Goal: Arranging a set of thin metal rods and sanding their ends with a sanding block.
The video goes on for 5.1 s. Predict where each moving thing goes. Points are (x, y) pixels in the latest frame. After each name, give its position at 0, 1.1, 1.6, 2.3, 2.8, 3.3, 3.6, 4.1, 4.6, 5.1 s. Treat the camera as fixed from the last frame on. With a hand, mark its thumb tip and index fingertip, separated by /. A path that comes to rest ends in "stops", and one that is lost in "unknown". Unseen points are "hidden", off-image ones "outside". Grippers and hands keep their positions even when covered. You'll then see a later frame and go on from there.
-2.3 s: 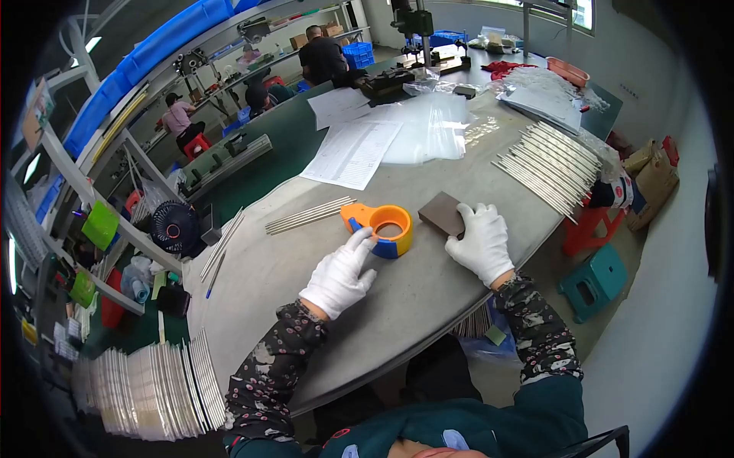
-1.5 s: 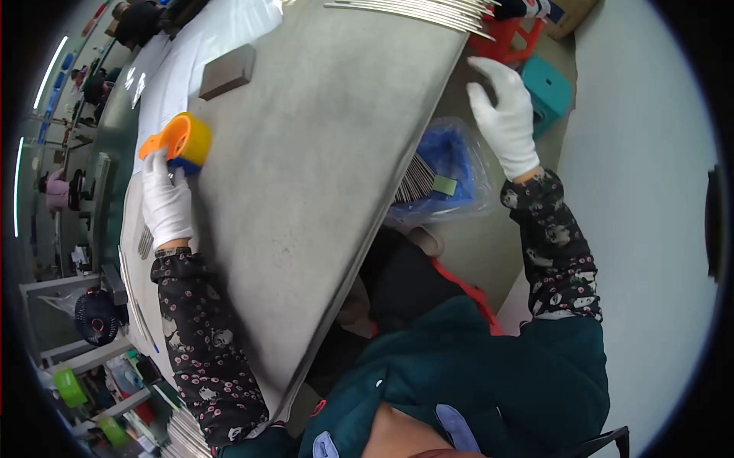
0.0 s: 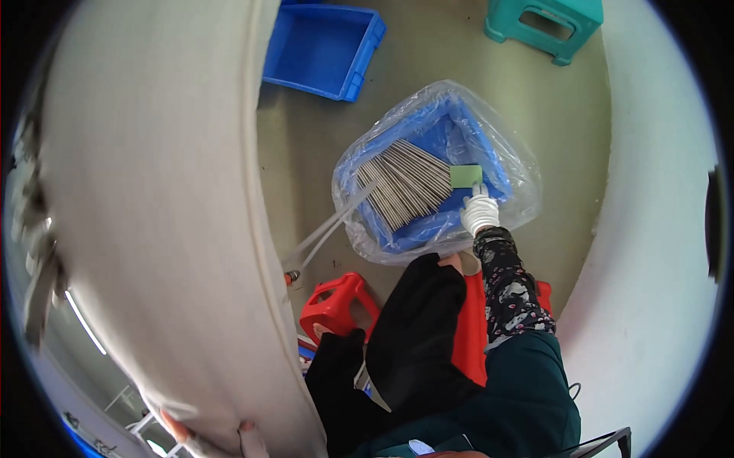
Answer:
green paper label card: (466, 176) (464, 172) (460, 158) (458, 186) (463, 208) (436, 243) (430, 232) (470, 190) (432, 192) (432, 192)
right hand: (459, 209)/(465, 200) (466, 192)/(469, 170) (457, 188)/(458, 170) (447, 218)/(473, 201) (453, 233)/(480, 219) (445, 250)/(475, 251) (442, 234)/(464, 232) (468, 191)/(474, 184) (504, 204)/(506, 191) unknown

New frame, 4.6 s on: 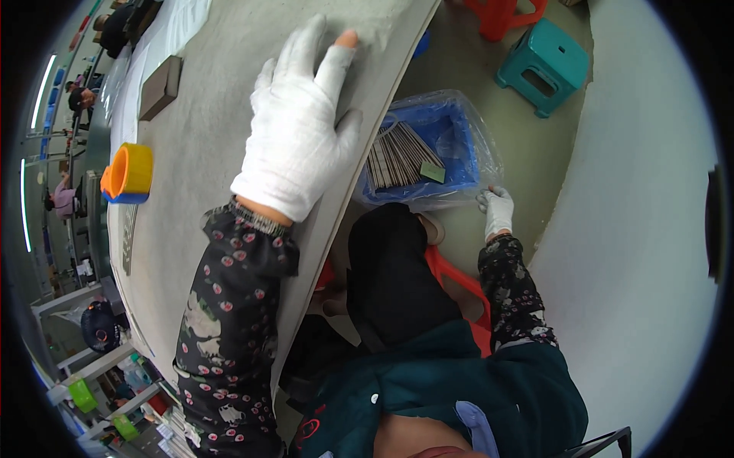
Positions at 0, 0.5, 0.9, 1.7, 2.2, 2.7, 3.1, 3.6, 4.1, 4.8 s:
left hand: (348, 107)/(352, 36) (260, 363)/(221, 333) (257, 443)/(231, 447) (255, 408)/(231, 412) (278, 375)/(227, 360) (278, 394)/(235, 384) (272, 397)/(235, 386) (273, 385)/(237, 369) (262, 382)/(224, 369) (265, 383)/(226, 370)
right hand: (481, 190)/(484, 184) (572, 448)/(565, 427) outside (245, 285)/(206, 261) (248, 302)/(209, 274) (288, 262)/(231, 221) (298, 266)/(245, 221) (275, 239)/(229, 206) (251, 227)/(212, 200) unknown

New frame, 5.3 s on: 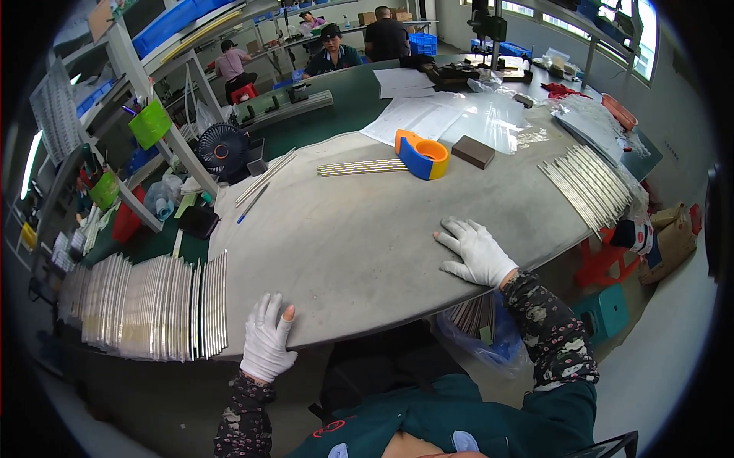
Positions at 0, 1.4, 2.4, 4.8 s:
orange and blue tape dispenser: (422, 156) (429, 129) stops
left hand: (291, 351)/(291, 307) (365, 312)/(367, 263) (348, 306)/(346, 267) (366, 301)/(369, 271)
right hand: (441, 269)/(437, 235) (443, 145)/(452, 127) (571, 185)/(587, 177) (583, 190)/(600, 199)

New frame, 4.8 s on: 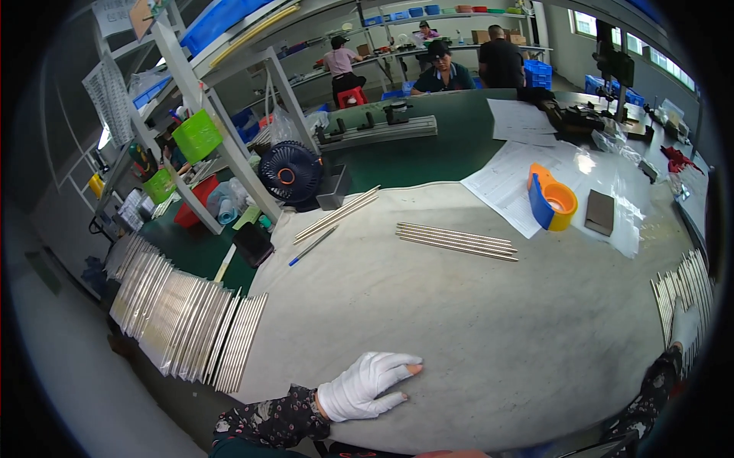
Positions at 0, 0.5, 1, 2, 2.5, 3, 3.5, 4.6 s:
bunch of thin metal rods: (672, 311) (658, 314) (621, 345) (616, 360) (588, 386) (485, 402) (413, 401) (425, 403)
left hand: (405, 400)/(422, 371) (395, 392)/(410, 365) (404, 389)/(422, 365) (503, 417)/(542, 392) (571, 407)/(601, 364) (460, 425)/(499, 385) (416, 425)/(440, 384) (398, 419)/(432, 385)
right hand: (682, 303)/(692, 315) (661, 302)/(673, 319) (627, 314)/(646, 330) (638, 330)/(649, 334) (605, 353)/(624, 350) (520, 375)/(543, 380) (463, 381)/(479, 389) (476, 406)/(489, 357)

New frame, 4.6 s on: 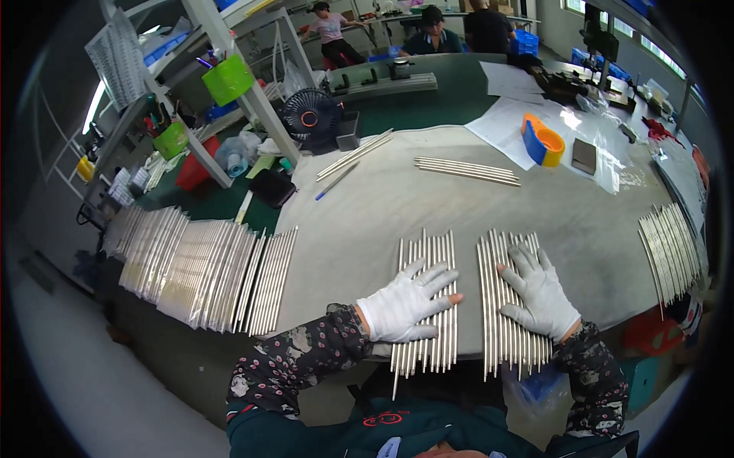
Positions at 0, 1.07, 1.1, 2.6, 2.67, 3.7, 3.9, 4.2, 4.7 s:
bunch of thin metal rods: (464, 301) (475, 301) (476, 301) (481, 295) (480, 296) (486, 291) (484, 295) stops
left hand: (432, 335)/(460, 296) (377, 116)/(362, 99) (372, 115)/(359, 100) (435, 346)/(458, 295) (437, 348)/(462, 297) (427, 386)/(459, 350) (429, 383)/(458, 346) (449, 389)/(475, 332) (444, 388)/(473, 330)
right hand: (500, 313)/(503, 268) (509, 309)/(512, 269) (509, 309)/(512, 270) (512, 297)/(513, 261) (512, 298)/(513, 262) (511, 296)/(511, 261) (511, 301)/(512, 264) (479, 375)/(493, 316) (473, 387)/(487, 329)

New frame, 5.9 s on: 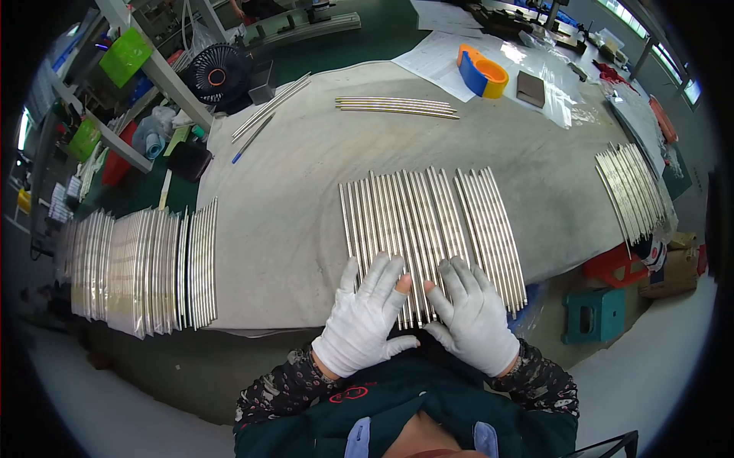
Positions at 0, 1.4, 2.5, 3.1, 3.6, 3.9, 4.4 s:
bunch of thin metal rods: (430, 243) (427, 244) (405, 246) (396, 252) (383, 247) (396, 249) (394, 240)
right hand: (430, 329)/(431, 285) (464, 331)/(469, 261) (395, 345)/(375, 277) (453, 298)/(471, 229) (436, 325)/(426, 259) (439, 324)/(436, 264) (435, 315)/(432, 253)

